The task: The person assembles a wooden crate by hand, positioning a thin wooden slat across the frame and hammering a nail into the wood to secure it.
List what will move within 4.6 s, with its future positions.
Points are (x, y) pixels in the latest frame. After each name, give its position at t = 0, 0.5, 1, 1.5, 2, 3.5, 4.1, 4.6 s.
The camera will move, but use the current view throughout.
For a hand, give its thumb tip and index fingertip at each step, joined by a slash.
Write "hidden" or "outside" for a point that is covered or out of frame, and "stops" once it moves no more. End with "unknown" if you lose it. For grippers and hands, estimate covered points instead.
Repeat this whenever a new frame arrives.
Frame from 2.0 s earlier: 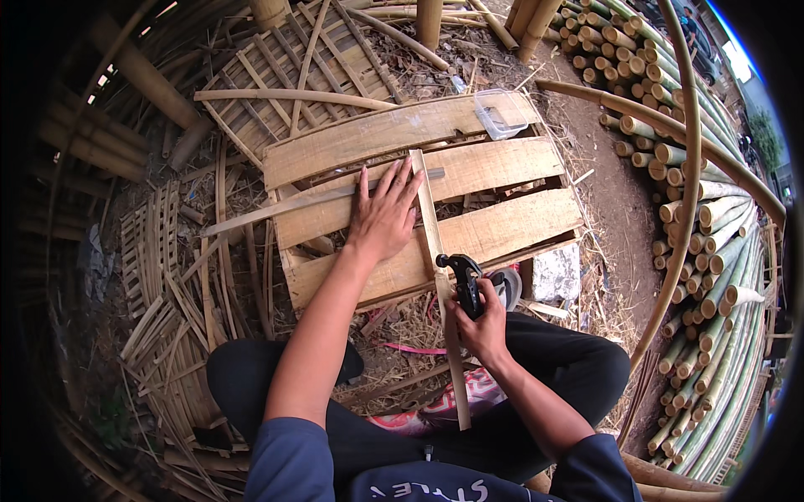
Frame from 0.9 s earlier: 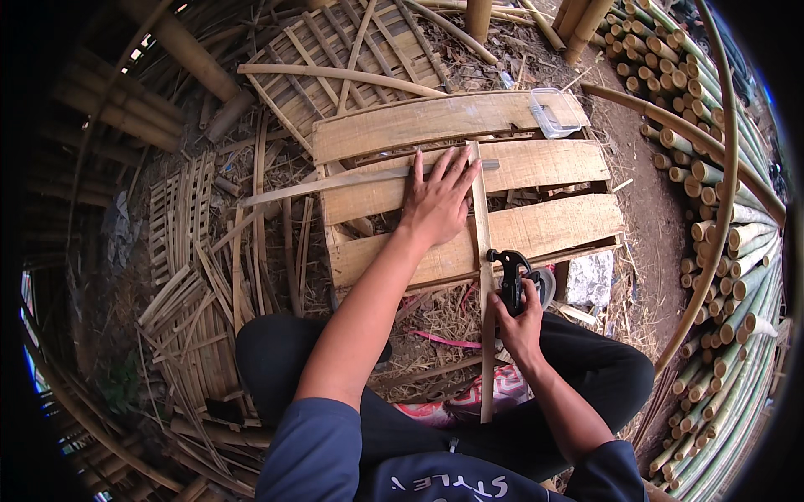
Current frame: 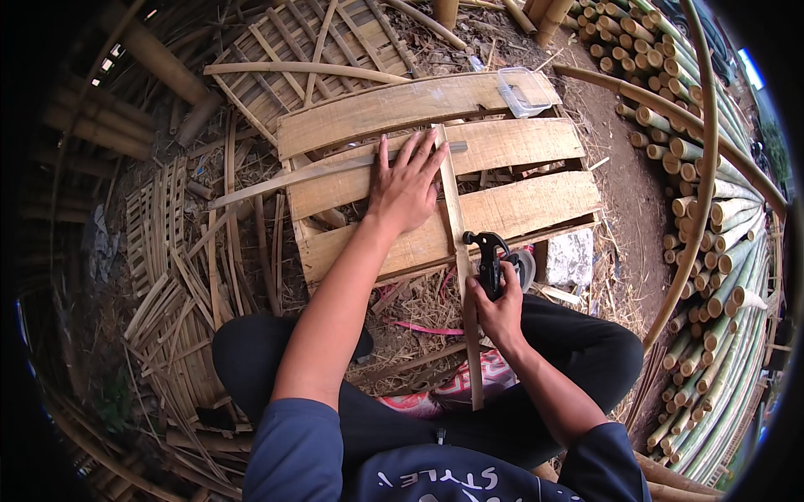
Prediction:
black claw hammer: (489, 261) (489, 258) (489, 259) (490, 260) (527, 232) (378, 131) (537, 208) (504, 237)
pale bamboo slat: (464, 262) (464, 259) (464, 260) (465, 261) (496, 227) (356, 155) (506, 217) (476, 248)
grey-tipped bamboo slat: (335, 167) (335, 167) (335, 167) (335, 167) (331, 171) (186, 139) (315, 192) (346, 164)
left hand: (431, 183)/(445, 143) (433, 180)/(447, 141) (432, 179)/(448, 141) (428, 181)/(447, 140) (425, 171)/(422, 130) (179, 163)/(176, 153) (367, 169)/(367, 154) (419, 156)/(417, 143)
right hand: (472, 279)/(485, 270) (473, 277)/(487, 271) (472, 277)/(487, 268) (473, 277)/(487, 268) (506, 252)/(519, 244) (385, 160)/(389, 137) (510, 225)/(527, 219) (484, 254)/(502, 250)

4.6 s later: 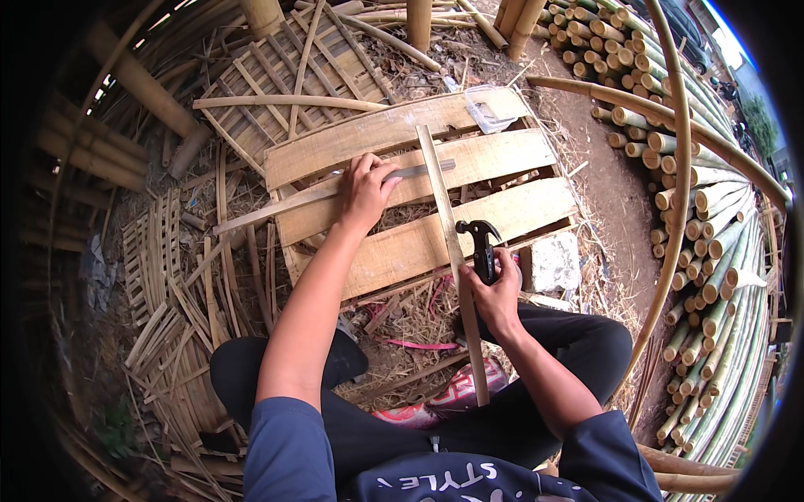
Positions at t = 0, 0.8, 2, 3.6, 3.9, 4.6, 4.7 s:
black claw hammer: (482, 248) (484, 260) (490, 260) (503, 255) (500, 257) (512, 251) (515, 250)
left hand: (397, 179)/(395, 166) (393, 175)/(389, 165) (435, 196)/(438, 157) (439, 198)/(439, 157) unknown
right hand: (465, 266)/(482, 261) (464, 278)/(478, 274) (471, 279)/(484, 274) (477, 273)/(502, 263) (479, 273)/(502, 265) (487, 267)/(509, 265) (490, 264)/(511, 263)

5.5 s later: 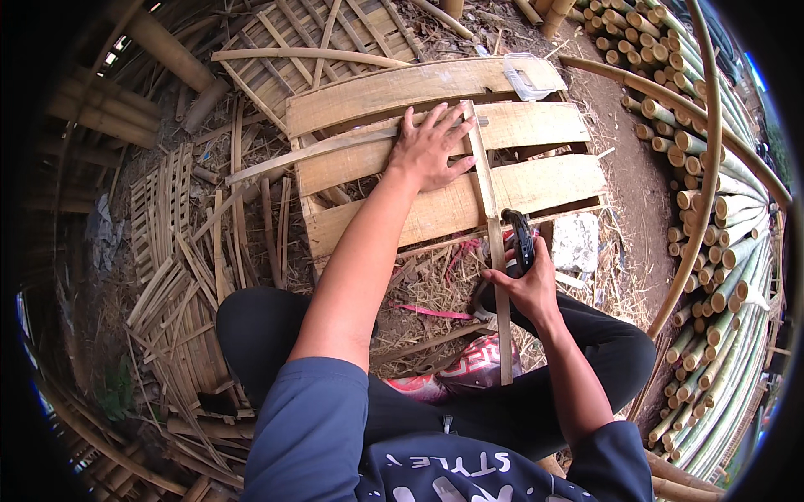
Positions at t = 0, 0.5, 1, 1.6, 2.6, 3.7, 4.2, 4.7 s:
black claw hammer: (521, 240) (517, 227) (388, 138) (354, 142) (353, 142) (410, 112) (503, 224) (488, 242)
pale bamboo slat: (495, 236) (492, 193) (345, 141) (337, 145) (338, 145) (374, 102) (495, 207) (494, 233)
left hand: (470, 157)/(471, 118) (427, 92)/(397, 30) (127, 251)/(120, 243) (157, 231)/(147, 222) (170, 221)/(160, 213) (147, 198)/(133, 185) (421, 271)/(410, 231) (433, 160)/(419, 121)
right hand: (489, 270)/(520, 249) (513, 245)/(528, 231) (417, 137)/(403, 122) (383, 134)/(367, 124) (382, 130)/(366, 123) (434, 124)/(429, 103) (498, 238)/(519, 233) (491, 256)/(507, 253)

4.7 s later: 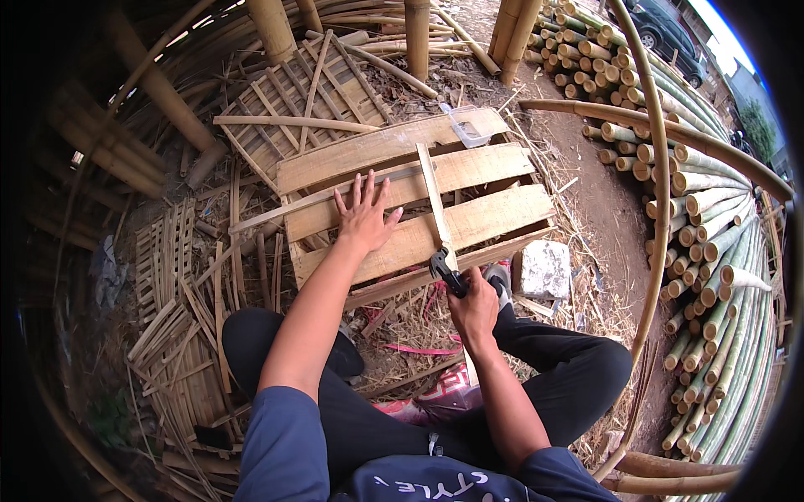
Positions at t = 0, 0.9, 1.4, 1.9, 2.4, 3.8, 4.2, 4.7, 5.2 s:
black claw hammer: (448, 274) (436, 269) (434, 269) (433, 269) (435, 269) (431, 282) stops
pale bamboo slat: (452, 265) (440, 259) (439, 259) (438, 259) (440, 259) (439, 270) stops
grey-tipped bamboo slat: (333, 192) (333, 192) (333, 192) (333, 192) (333, 192) (329, 193) (316, 201) (322, 209) (324, 199)
left hand: (398, 210)/(385, 178) (389, 204)/(376, 174) (388, 202)/(377, 175) (388, 201)/(377, 176) (391, 188)/(382, 159) (372, 185)/(368, 176) (366, 188)/(363, 179) (368, 195)/(369, 183) (365, 188)/(368, 180)

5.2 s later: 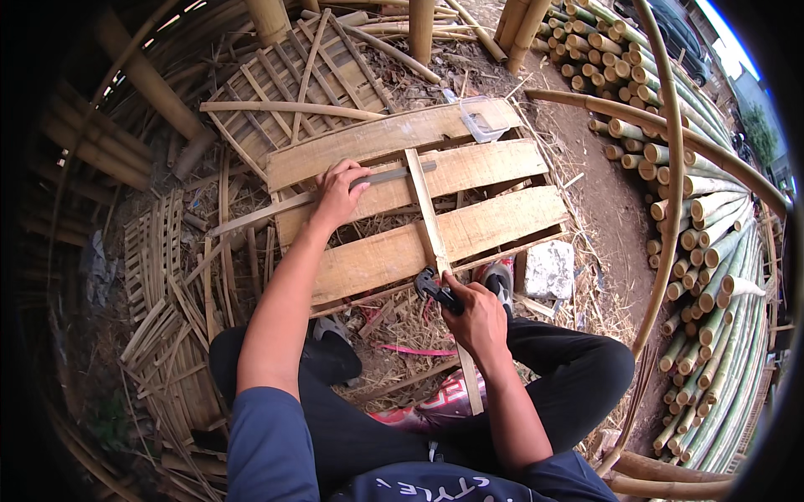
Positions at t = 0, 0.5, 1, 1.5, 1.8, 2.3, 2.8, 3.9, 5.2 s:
black claw hammer: (438, 292) (440, 297) (474, 272) (490, 212) (500, 219) stops
small clear plastic container: (485, 120) (485, 120) (485, 120) (485, 120) (485, 120) (483, 127) (487, 143) (535, 203) (533, 199)
left hand: (366, 184)/(369, 174) (420, 202)/(425, 173) (421, 203)/(426, 174) stops
right hand: (448, 309)/(448, 275) (448, 312)/(451, 277) (473, 288)/(478, 260) (503, 230)/(510, 218) (500, 154)/(505, 144) (486, 119)/(477, 115) (480, 159)/(490, 112) (527, 196)/(526, 190) (538, 193)/(540, 188)

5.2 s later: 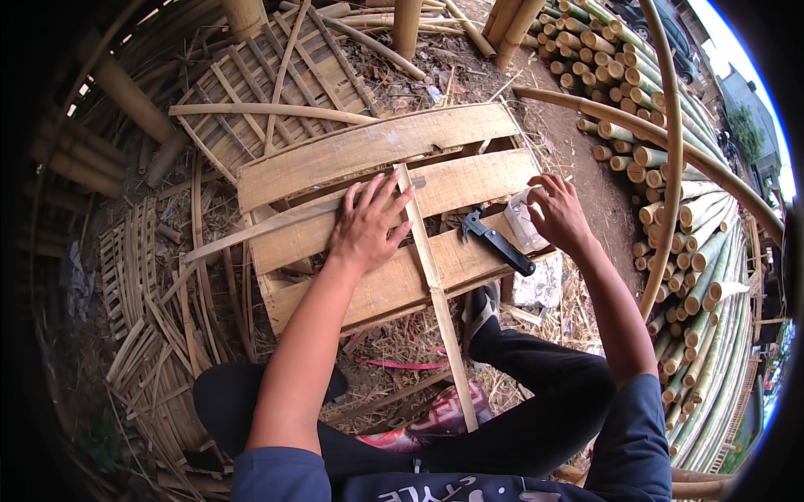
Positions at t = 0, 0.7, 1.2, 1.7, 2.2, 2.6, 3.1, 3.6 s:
right hand: (533, 208)/(535, 204) (543, 205)/(541, 200) (538, 208)/(537, 204) (546, 203)/(548, 199) (568, 213)/(571, 211) (574, 230)/(578, 224) (577, 236)/(574, 226) (556, 242)/(549, 233)

